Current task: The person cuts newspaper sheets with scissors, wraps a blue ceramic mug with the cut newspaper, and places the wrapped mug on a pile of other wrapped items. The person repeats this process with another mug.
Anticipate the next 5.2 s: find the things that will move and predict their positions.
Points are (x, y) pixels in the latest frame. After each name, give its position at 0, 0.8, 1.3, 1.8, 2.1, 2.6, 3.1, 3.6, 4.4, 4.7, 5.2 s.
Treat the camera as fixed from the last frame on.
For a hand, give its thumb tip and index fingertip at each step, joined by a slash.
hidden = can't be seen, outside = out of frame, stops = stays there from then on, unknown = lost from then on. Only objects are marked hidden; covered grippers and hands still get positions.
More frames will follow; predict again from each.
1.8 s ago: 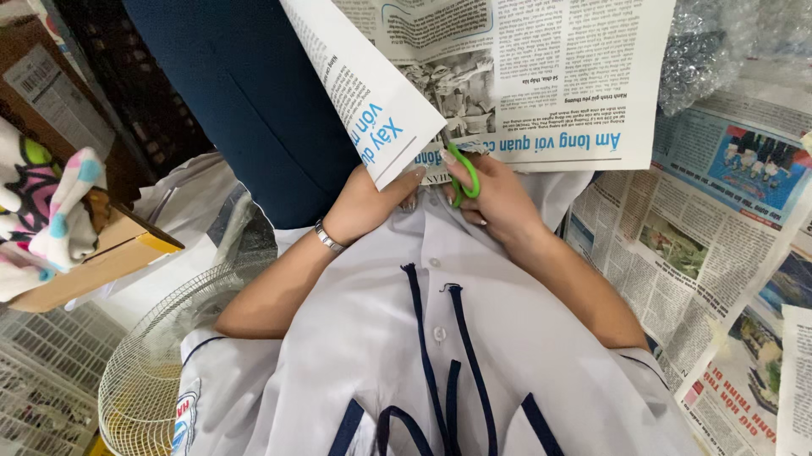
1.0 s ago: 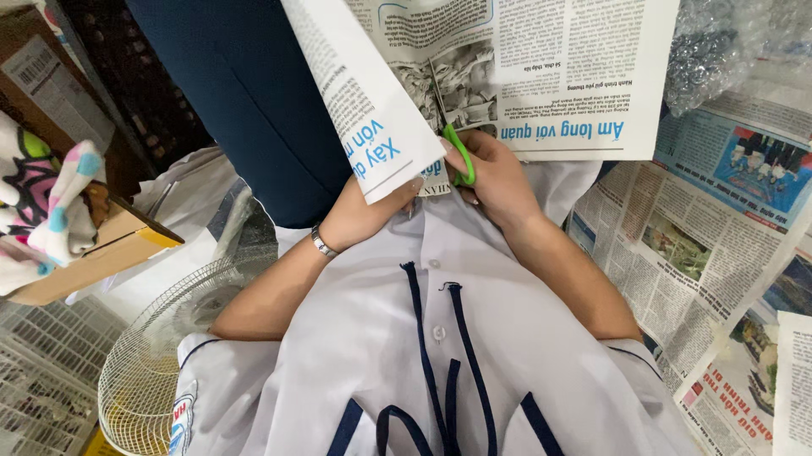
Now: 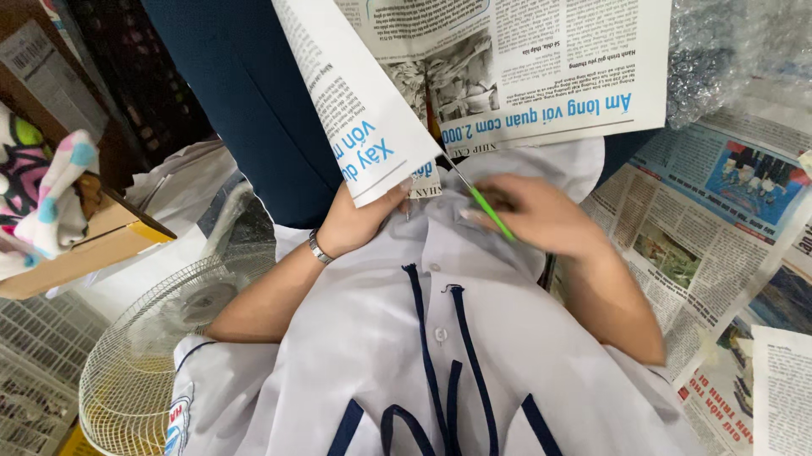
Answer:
green-handled scissors: (475, 193) (444, 90) (439, 77) (433, 55) (431, 45) (426, 24) outside outside outside outside outside
newspaper sheet with long blue headline: (552, 68) (546, 42) (544, 39) (546, 32) (548, 27) (544, 9) (549, 5) outside (523, 6) outside outside
cut newspaper piece: (362, 108) (357, 103) (356, 103) (356, 105) (358, 105) (371, 106) (369, 98) (381, 96) (364, 81) (273, 45) (277, 68)
left hand: (404, 188)/(408, 180) (397, 201)/(401, 186) (400, 201)/(404, 187) (407, 215)/(414, 190) (404, 219)/(416, 192) (410, 234)/(424, 200) (411, 241)/(420, 206) (407, 241)/(419, 207) (383, 226)/(391, 183) (250, 207)/(255, 139) (273, 184)/(286, 182)
right hand: (470, 221)/(474, 198) (435, 109)/(431, 99) (429, 97)/(424, 92) (422, 74)/(413, 69) (422, 62)/(415, 65) (414, 43)/(413, 47) (402, 4)/(400, 10) outside outside outside outside

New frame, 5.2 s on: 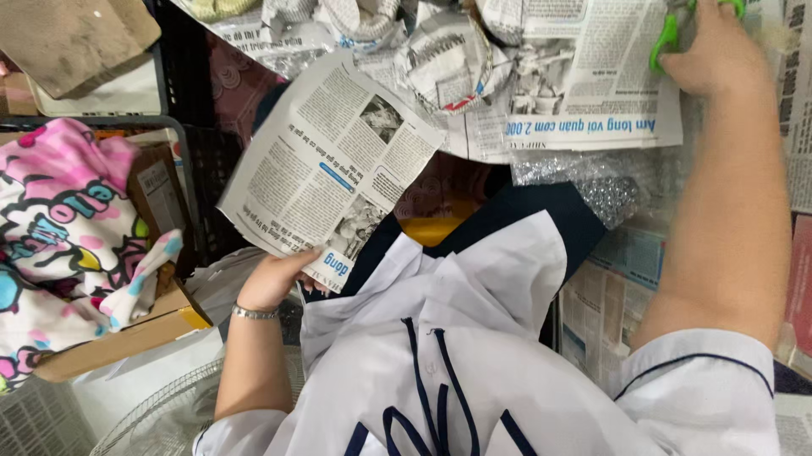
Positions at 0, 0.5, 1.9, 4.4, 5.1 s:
green-handled scissors: (670, 32) hidden (589, 103) stops
newspaper sheet with long blue headline: (596, 63) (518, 158) stops
cut newspaper piece: (332, 171) (330, 159) (513, 174) (393, 41) (598, 247)
left hand: (314, 252)/(323, 252) (290, 245)/(279, 194) (428, 163)/(434, 146) (376, 50)/(390, 43) (574, 205)/(594, 200)
right hand: (667, 58)/outside (667, 38)/outside (561, 206)/(565, 194) outside (640, 307)/(633, 268)

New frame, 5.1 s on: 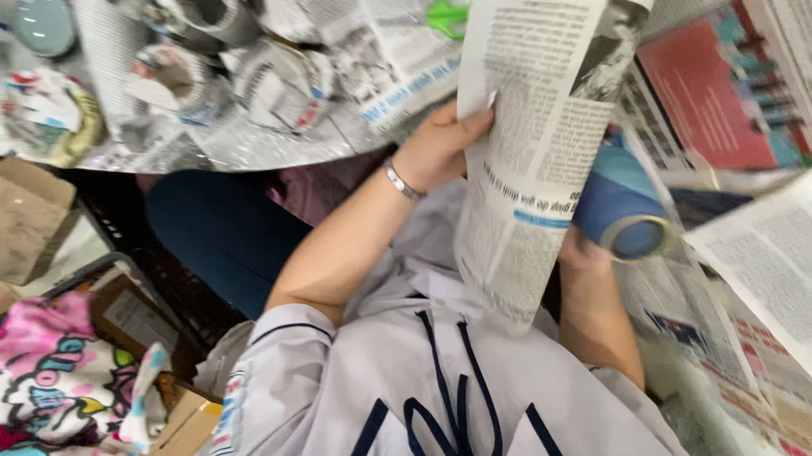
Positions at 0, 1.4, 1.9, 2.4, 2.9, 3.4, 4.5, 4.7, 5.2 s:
cut newspaper piece: (535, 146) (497, 145) (493, 151) (499, 153) (503, 159) (503, 161) (507, 169) (500, 171) (491, 168)
blue ceramic mug: (619, 203) (510, 210) (504, 209) (508, 208) (496, 209) (499, 218) (491, 227) stops
left hand: (484, 112)/(509, 94) (474, 238)/(502, 212) (487, 233)/(524, 214) (475, 235)/(507, 214) (437, 239)/(452, 232) (469, 265)/(485, 234) (466, 202)/(453, 157) (450, 170)/(427, 155) (434, 161)/(414, 172)
right hand: (604, 194)/(586, 151) (507, 236)/(507, 217) (490, 247)/(505, 212) (498, 235)/(507, 211) (491, 242)/(501, 222) (491, 250)/(499, 228) (487, 255)/(503, 211) stops

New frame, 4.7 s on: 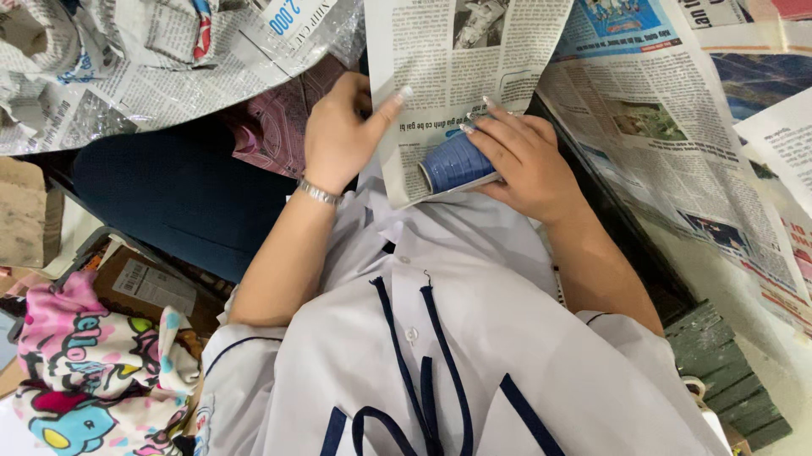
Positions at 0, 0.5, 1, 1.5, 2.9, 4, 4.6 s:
cut newspaper piece: (457, 82) (445, 83) (443, 77) (445, 82) (454, 127) (451, 125) (447, 119)
blue ceramic mug: (463, 160) (465, 155) (467, 137) (480, 122) hidden hidden hidden
left hand: (398, 103)/(369, 95) (379, 98)/(365, 119) (461, 194)/(468, 152) (452, 166)/(460, 126) (385, 93)/(367, 102) (381, 90)/(369, 100) (381, 87)/(361, 108)
right hand: (470, 187)/(472, 134) (473, 190)/(469, 128) (477, 144)/(463, 119) (484, 125)/(484, 104) (475, 201)/(472, 141) (476, 186)/(465, 122) (473, 175)/(458, 116)

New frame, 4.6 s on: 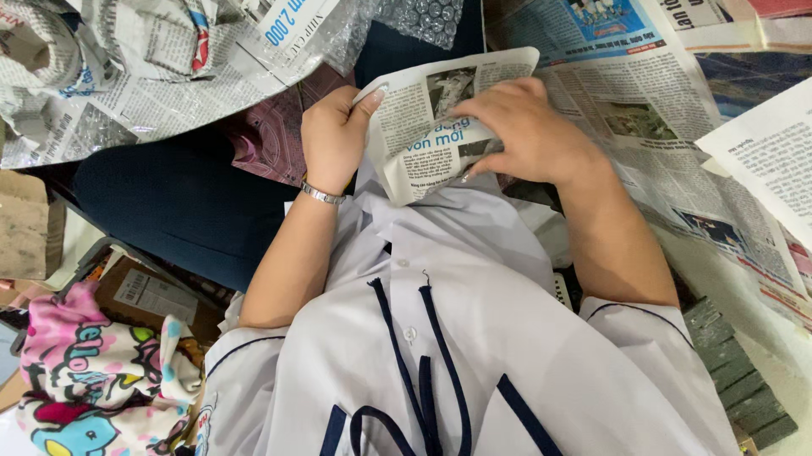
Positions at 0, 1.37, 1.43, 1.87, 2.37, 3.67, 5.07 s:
cut newspaper piece: (444, 124) (428, 109) (426, 108) (430, 83) (444, 62) (433, 192) (338, 177)
blue ceramic mug: hidden hidden hidden hidden hidden (402, 186) (348, 175)
left hand: (379, 95)/(360, 116) (377, 94)/(362, 114) (375, 94)/(362, 109) (432, 144)/(409, 101) (457, 103)/(415, 34) (388, 160)/(350, 118) (407, 221)/(413, 163)
right hand: (471, 179)/(455, 122) (443, 90)/(446, 66) (438, 84)/(442, 59) (416, 25)/outside outside (398, 171)/(401, 118) (422, 251)/(410, 213)

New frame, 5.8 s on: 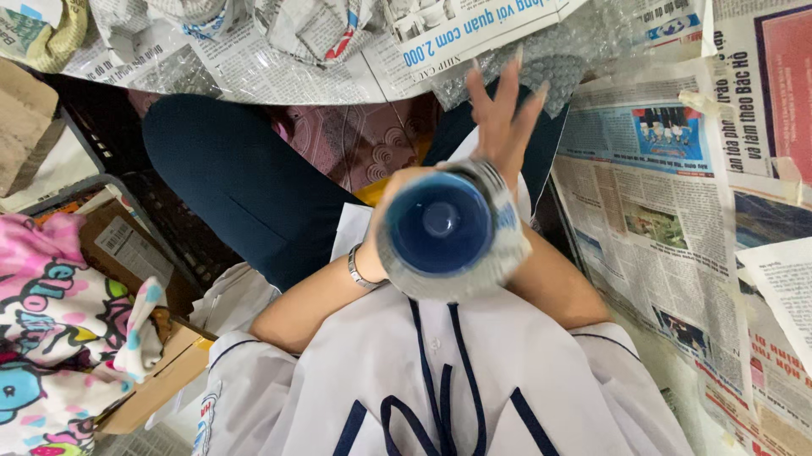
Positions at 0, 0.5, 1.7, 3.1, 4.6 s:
cut newspaper piece: (450, 232) (470, 233) (443, 195) (431, 212) (425, 150)
blue ceramic mug: (439, 224) (450, 224) (431, 193) (439, 210) hidden
left hand: (444, 216)/(445, 176) (454, 234)/(429, 170) (453, 245)/(427, 161) (429, 266)/(455, 197) (429, 167)/(398, 129)
right hand: (436, 171)/(529, 89) (463, 169)/(540, 115) (470, 237)/(475, 207) (476, 241)/(478, 221) (413, 170)/(438, 184)

